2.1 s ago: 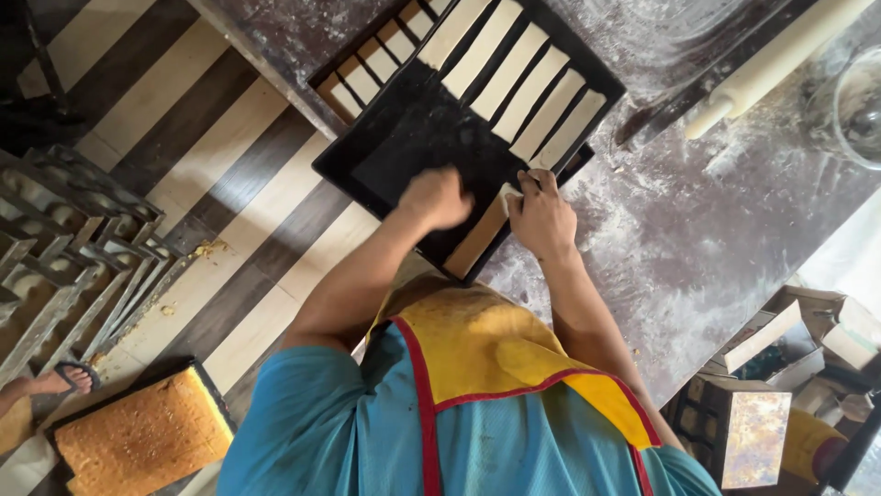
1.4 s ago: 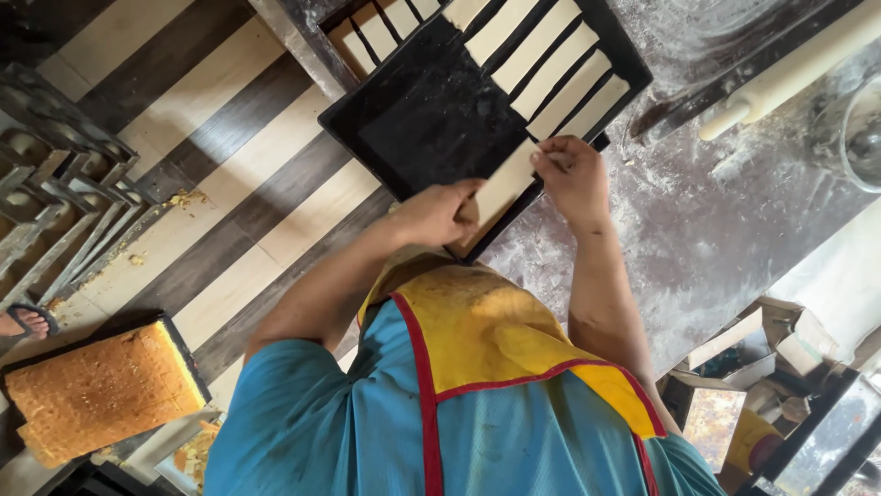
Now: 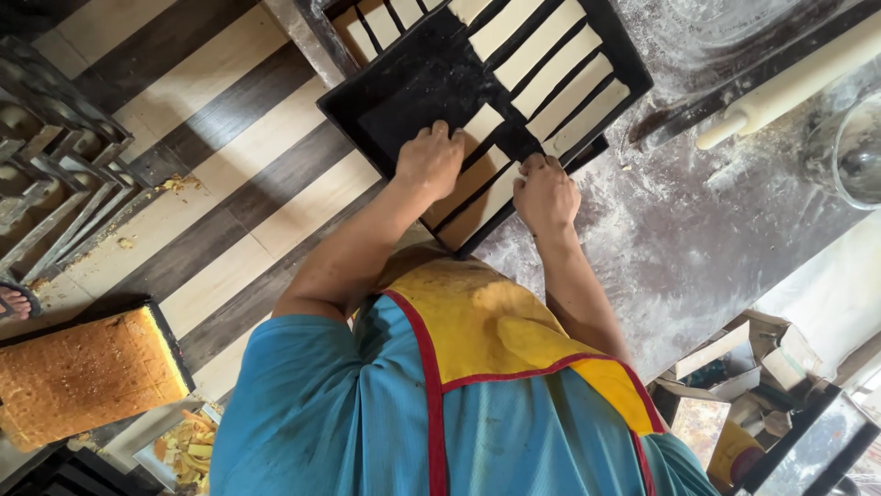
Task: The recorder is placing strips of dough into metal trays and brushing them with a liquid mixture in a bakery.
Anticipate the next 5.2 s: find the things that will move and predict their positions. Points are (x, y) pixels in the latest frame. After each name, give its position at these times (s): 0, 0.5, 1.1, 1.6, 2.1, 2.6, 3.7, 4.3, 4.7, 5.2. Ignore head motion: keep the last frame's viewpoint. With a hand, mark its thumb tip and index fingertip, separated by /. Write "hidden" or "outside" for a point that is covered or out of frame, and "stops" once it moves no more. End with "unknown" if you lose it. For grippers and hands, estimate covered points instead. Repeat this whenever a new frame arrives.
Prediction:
dough strip: (472, 135) (441, 163) stops
dough strip: hidden (481, 201) (447, 119) (423, 144) stops
dough strip: hidden hidden hidden (475, 216) (423, 101) (417, 102) (398, 128) stops
dough strip: hidden hidden hidden hidden hidden hidden outside outside outside (390, 44)
left hand: (444, 168)/(452, 133) (456, 220)/(463, 174) (429, 149)/(428, 116) (442, 203)/(447, 153) (406, 137)/(398, 105) (384, 136)/(396, 92) outside outside outside (356, 111)/(369, 81)
right hand: (520, 181)/(526, 170) (495, 179)/(502, 169) (517, 182)/(523, 171) (499, 187)/(501, 180) (519, 156)/(530, 135) (508, 185)/(527, 165) outside outside outside (424, 75)/(446, 45)

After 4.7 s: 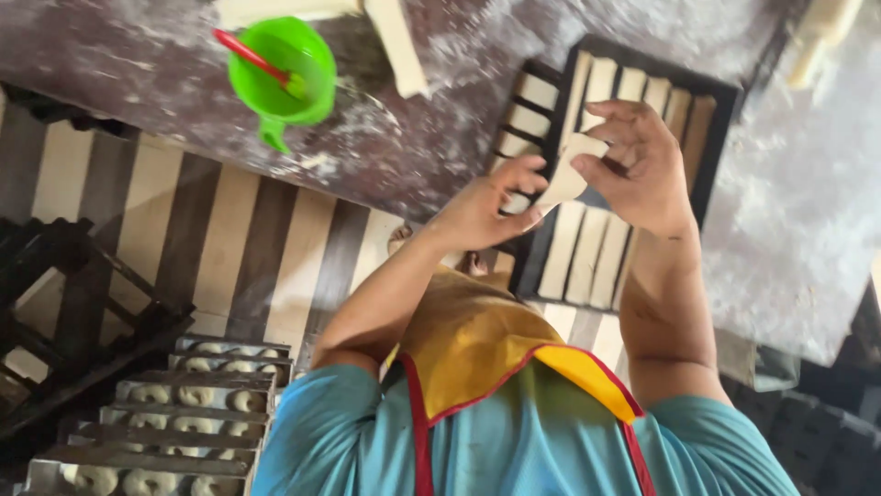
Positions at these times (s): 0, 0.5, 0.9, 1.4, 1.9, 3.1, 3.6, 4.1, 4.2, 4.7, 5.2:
black metal baking tray: hidden hidden hidden hidden hidden hidden hidden outside outside outside (452, 470)
dough strip: (567, 172) (560, 230) (551, 241) stops
left hand: (531, 212)/(532, 163) (556, 285)/(548, 256) (578, 315)/(548, 295) (540, 330)/(526, 305) (412, 391)/(406, 387) outside unknown
right hand: (580, 154)/(600, 110) (566, 213)/(569, 181) (557, 218)/(556, 193) (562, 206)/(561, 191) (457, 307)/(446, 313) (472, 395)/(476, 384) unknown

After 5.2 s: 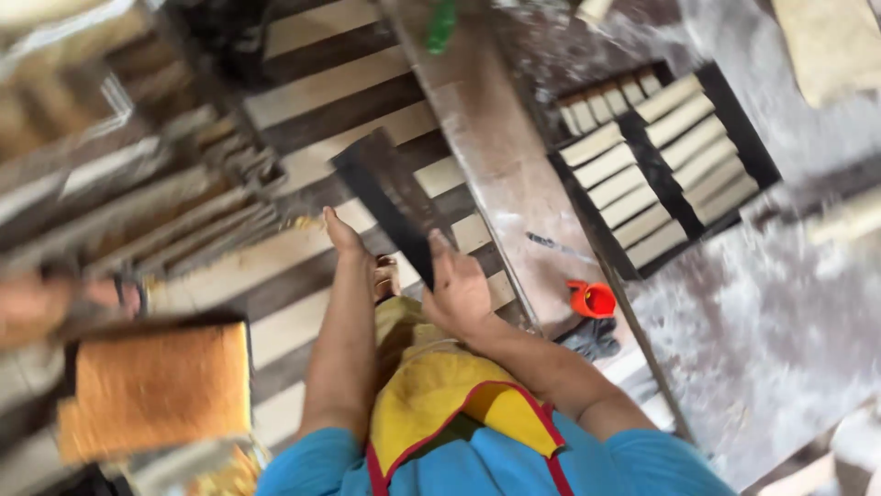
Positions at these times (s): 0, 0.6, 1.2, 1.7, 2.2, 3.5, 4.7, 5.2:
black metal baking tray: (392, 204) (605, 153) (678, 171) (680, 160) stops
stack of dough strips: outside outside outside outside outside outside outside (569, 26)
small bunch of dough strips: hidden hidden hidden outside outside outside outside (571, 15)
left hand: (327, 207)/(350, 205) (462, 136)/(459, 138) (575, 112)/(567, 102) outside outside outside outside (566, 56)/(566, 64)
right hand: (433, 284)/(440, 233) (662, 255)/(697, 220) (704, 271)/(715, 272) (740, 66)/(747, 53) outside outside outside outside

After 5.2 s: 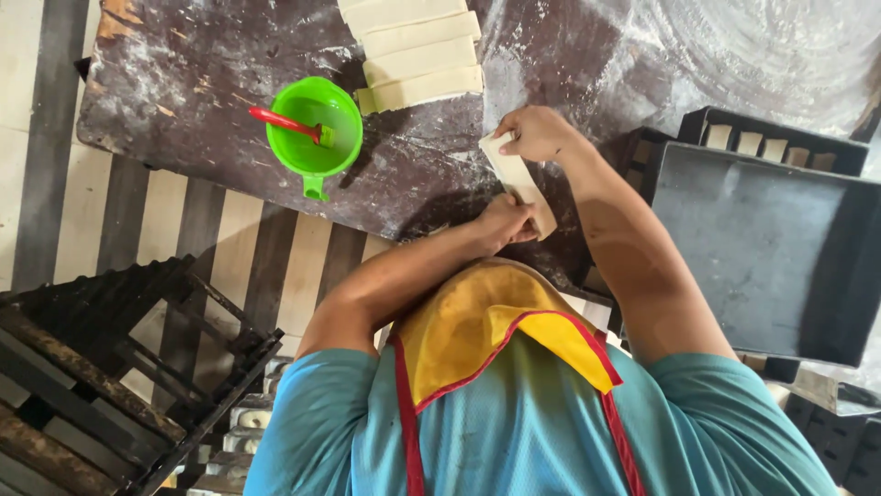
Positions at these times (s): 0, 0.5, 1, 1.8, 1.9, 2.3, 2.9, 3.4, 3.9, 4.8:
stack of dough strips: (520, 189) (512, 191) (506, 192) (547, 215) (560, 223) (616, 285) (677, 323) (665, 326) stops
dough strip: hidden hidden hidden hidden hidden hidden hidden (788, 366) (826, 365) (857, 353)
left hand: (537, 203)/(541, 205) (526, 222)/(516, 231) (459, 224)/(456, 216) (501, 260)/(526, 188) (509, 262)/(533, 218) (589, 286)/(579, 287) (677, 325)/(665, 312) (649, 330)/(643, 303) (764, 317)/(763, 296) (769, 322)/(780, 302)
right hand: (501, 153)/(496, 135) (499, 168)/(480, 139) (501, 174)/(489, 152) (576, 242)/(574, 180) (602, 231)/(600, 186) (681, 292)/(674, 273) (734, 333)/(728, 324) (726, 340)/(737, 340) (781, 347)/(787, 342) (728, 334)/(737, 336)

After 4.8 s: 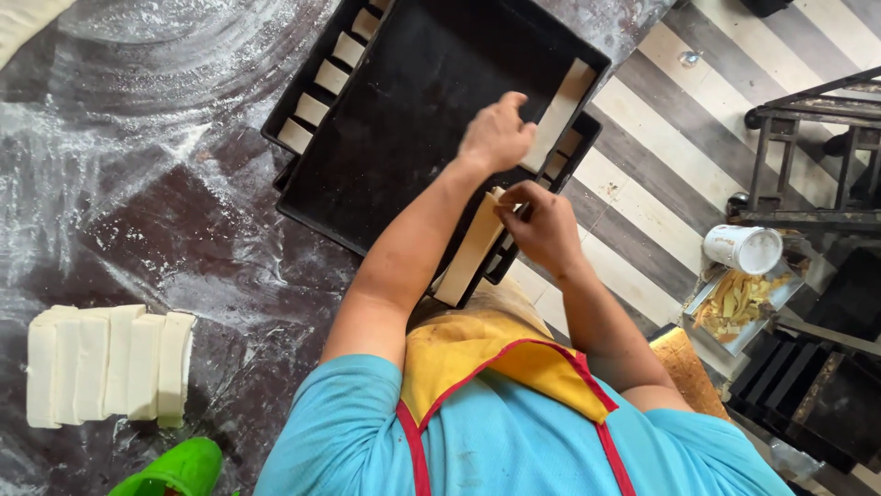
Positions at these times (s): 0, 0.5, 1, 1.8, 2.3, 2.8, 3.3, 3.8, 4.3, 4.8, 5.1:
dough strip: (472, 245) (533, 92) (539, 73) (530, 90) stops
dough strip: hidden hidden (474, 238) (509, 56) (507, 65) (502, 71) stops
dough strip: hidden hidden hidden hidden (475, 234) (458, 146) (482, 36) (473, 50) stops
dough strip: hidden hidden hidden hidden hidden hidden (470, 237) (457, 242) (430, 24) (442, 14) (441, 30)
left hand: (530, 124)/(519, 96) (529, 118)/(515, 89) (537, 110)/(520, 74) (495, 88)/(486, 69) (494, 101)/(483, 83) (425, 57)/(404, 57) (468, 56)/(463, 41) (453, 93)/(433, 59) (411, 71)/(404, 56) (437, 60)/(413, 33) (415, 100)/(388, 76)
right hand: (500, 209)/(506, 199) (501, 199)/(508, 181) (497, 204)/(505, 198) (497, 203)/(508, 181) (496, 206)/(507, 196) (466, 130)/(490, 83) (497, 208)/(507, 181) (464, 198)/(459, 187) (492, 158)/(498, 140) (503, 194)/(504, 183) (499, 196)/(499, 183)

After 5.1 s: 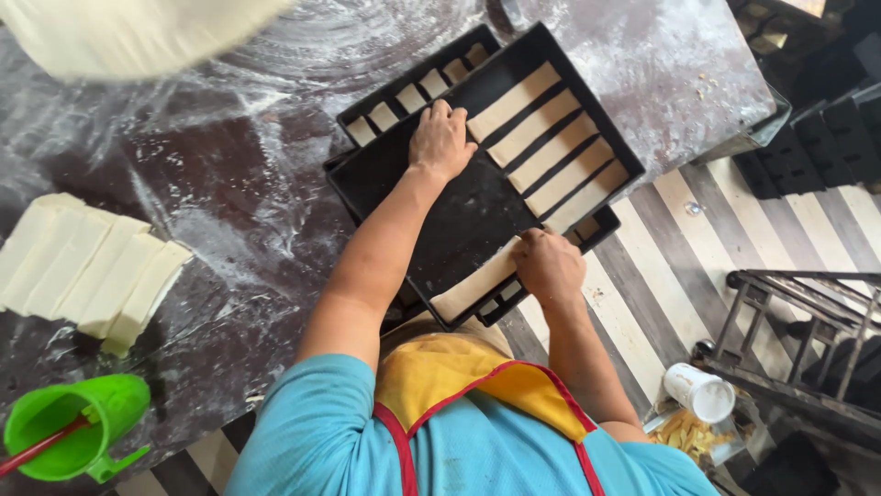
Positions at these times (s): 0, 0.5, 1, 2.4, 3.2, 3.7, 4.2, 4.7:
dough strip: hidden hidden (452, 289) (485, 96) (541, 81) (569, 137) stops
dough strip: hidden hidden hidden hidden (481, 278) (483, 290) (478, 251) (484, 254)
left hand: (475, 147)/(461, 119) (435, 187)/(424, 150) (435, 198)/(423, 152) (465, 133)/(453, 112) (507, 150)/(488, 97) (489, 261)/(501, 218) (462, 266)/(458, 224) (461, 285)/(469, 247)
right hand: (518, 253)/(521, 241) (488, 239)/(491, 219) (519, 259)/(522, 248) (519, 219)/(528, 201) (523, 260)/(528, 251) (516, 265)/(512, 256) (522, 261)/(530, 253) (523, 262)/(528, 261)

